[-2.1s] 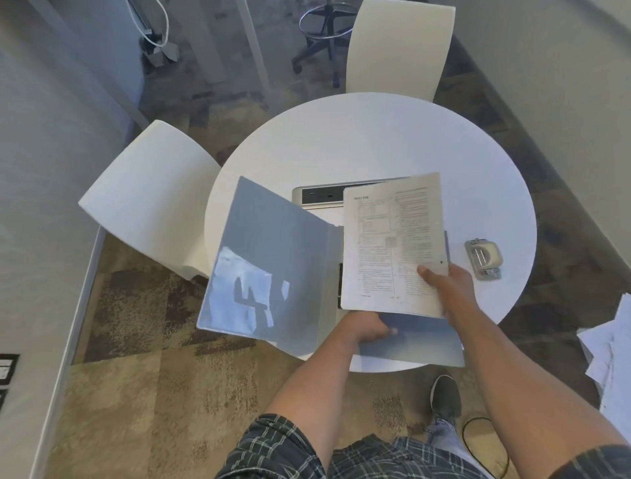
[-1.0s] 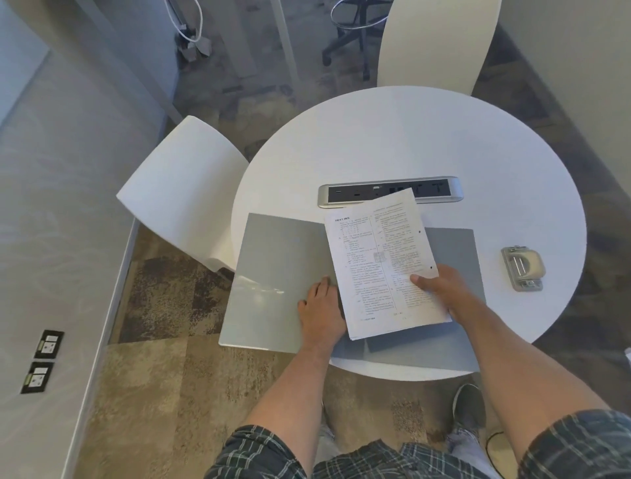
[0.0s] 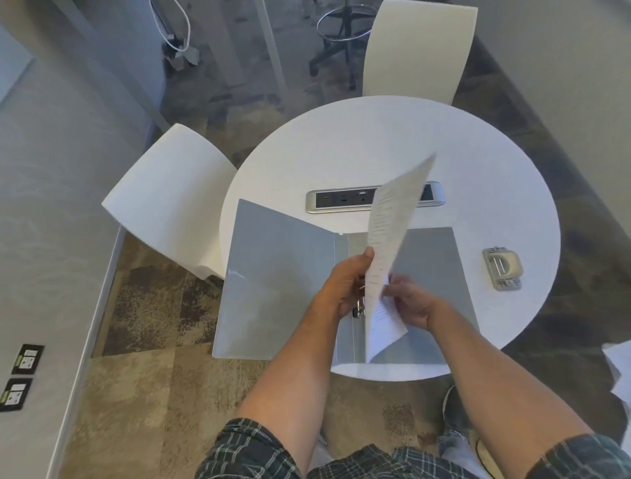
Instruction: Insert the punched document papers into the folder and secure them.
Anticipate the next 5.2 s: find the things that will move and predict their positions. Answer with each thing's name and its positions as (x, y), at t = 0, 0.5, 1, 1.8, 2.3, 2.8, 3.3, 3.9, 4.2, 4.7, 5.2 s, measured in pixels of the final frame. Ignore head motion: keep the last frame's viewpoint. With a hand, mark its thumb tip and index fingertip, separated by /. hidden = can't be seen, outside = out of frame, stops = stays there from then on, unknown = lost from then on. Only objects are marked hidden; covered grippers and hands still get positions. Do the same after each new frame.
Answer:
punched printed papers: (391, 252) (416, 283) (410, 294) (405, 294) (410, 293) (411, 293) (411, 294) (410, 294) (413, 298) stops
left hand: (377, 249)/(385, 264) (366, 254)/(371, 259) (373, 272)/(369, 277) (360, 270)/(356, 277) (364, 268)/(360, 271) (363, 274)/(362, 276) (362, 274)/(360, 274) (361, 276)/(359, 275) (365, 275)/(352, 269) (370, 299)/(363, 304) (366, 303)/(362, 309)

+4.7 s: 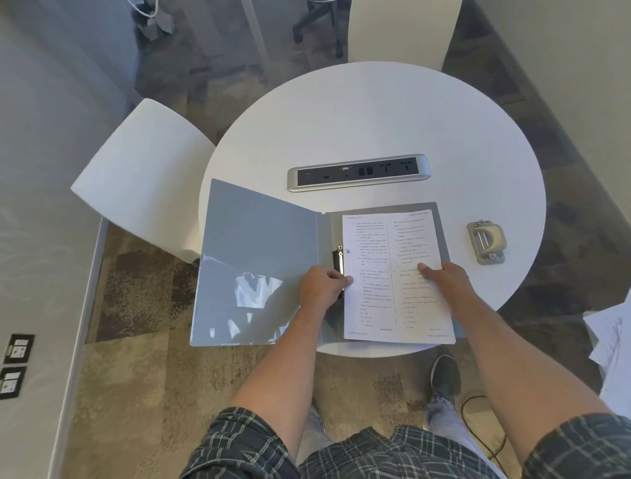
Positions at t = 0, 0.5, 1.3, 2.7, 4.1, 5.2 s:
punched printed papers: (395, 276) (396, 275) (398, 272) (394, 273) (389, 270) (382, 259)
left hand: (352, 278)/(345, 283) (348, 282)/(345, 288) (352, 292)/(348, 290) (349, 285)/(338, 294) (331, 291)/(337, 294) (342, 291)/(333, 279)
right hand: (419, 266)/(421, 270) (416, 271)/(421, 270) (425, 265)/(439, 257) (351, 287)/(355, 284) (344, 302)/(347, 272) (394, 275)/(437, 273)

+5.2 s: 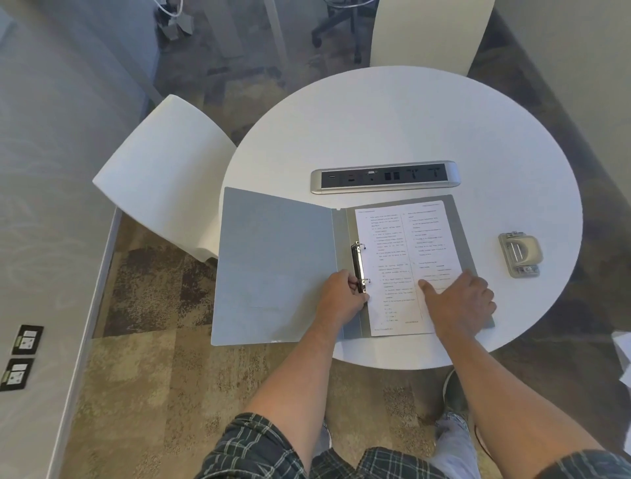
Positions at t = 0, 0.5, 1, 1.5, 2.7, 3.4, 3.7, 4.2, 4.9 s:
punched printed papers: (409, 267) (408, 267) (411, 263) (401, 266) (365, 271) (364, 270) (358, 269) (318, 273) (318, 272)
left hand: (367, 298)/(357, 286) (370, 293)/(356, 285) (367, 286)/(358, 287) (373, 232)/(351, 238) (298, 280)/(273, 232) (294, 281)/(284, 257) (296, 268)/(276, 245) (281, 245)/(288, 267) (287, 267)/(278, 256)
right hand: (422, 284)/(467, 284) (436, 279)/(460, 277) (428, 265)/(431, 265) (376, 269)/(375, 265) (434, 288)/(472, 282) (436, 271)/(442, 272) (391, 256)/(392, 252) (324, 275)/(319, 275) (350, 297)/(344, 274)

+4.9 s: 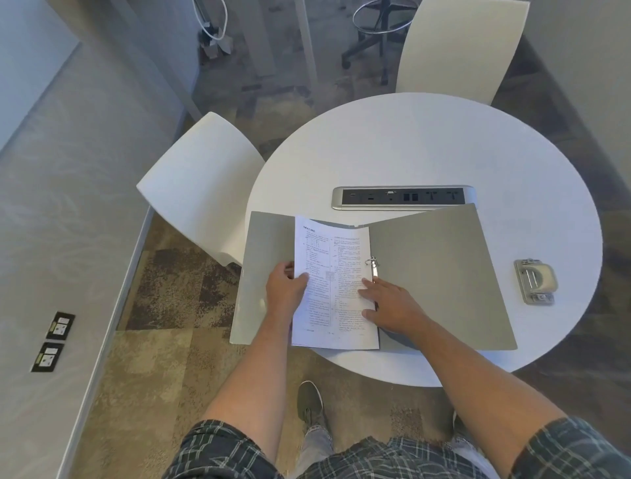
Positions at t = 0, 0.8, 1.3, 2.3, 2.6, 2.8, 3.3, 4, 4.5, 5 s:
punched printed papers: (334, 283) (392, 280) (426, 284) stops
left hand: (306, 276)/(297, 266) (391, 273)/(392, 271) (357, 287)/(362, 287) (375, 294)/(374, 291) (385, 285)/(385, 286) (382, 288)/(382, 287) (381, 293)/(379, 300) (377, 295)/(379, 299) (310, 240)/(265, 205) (301, 217)/(292, 214)
right hand: (364, 310)/(359, 287) (400, 282)/(392, 271) (460, 284)/(464, 278) (404, 310)/(386, 287) (394, 308)/(388, 282) (389, 306)/(388, 278) (385, 307)/(384, 293) (386, 295)/(391, 279) (384, 304)/(391, 278) (387, 302)/(389, 274)

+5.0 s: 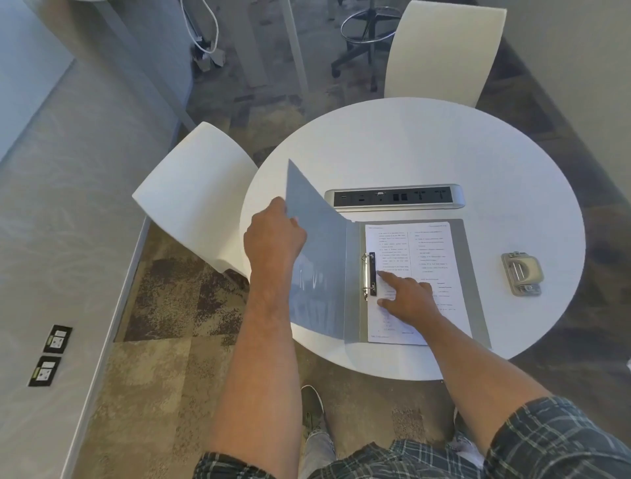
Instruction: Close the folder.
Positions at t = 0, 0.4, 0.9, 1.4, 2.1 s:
grey ring binder folder: (360, 279) (394, 275) (419, 271) (405, 271) (398, 273)
left hand: (291, 217)/(283, 214) (374, 228)/(384, 216) (407, 337)/(397, 268) (376, 337)/(384, 274) (387, 334)/(377, 278)
right hand: (380, 299)/(381, 272) (404, 240)/(393, 248) (460, 268)/(462, 269) (430, 279)/(460, 259) (423, 307)/(432, 275)

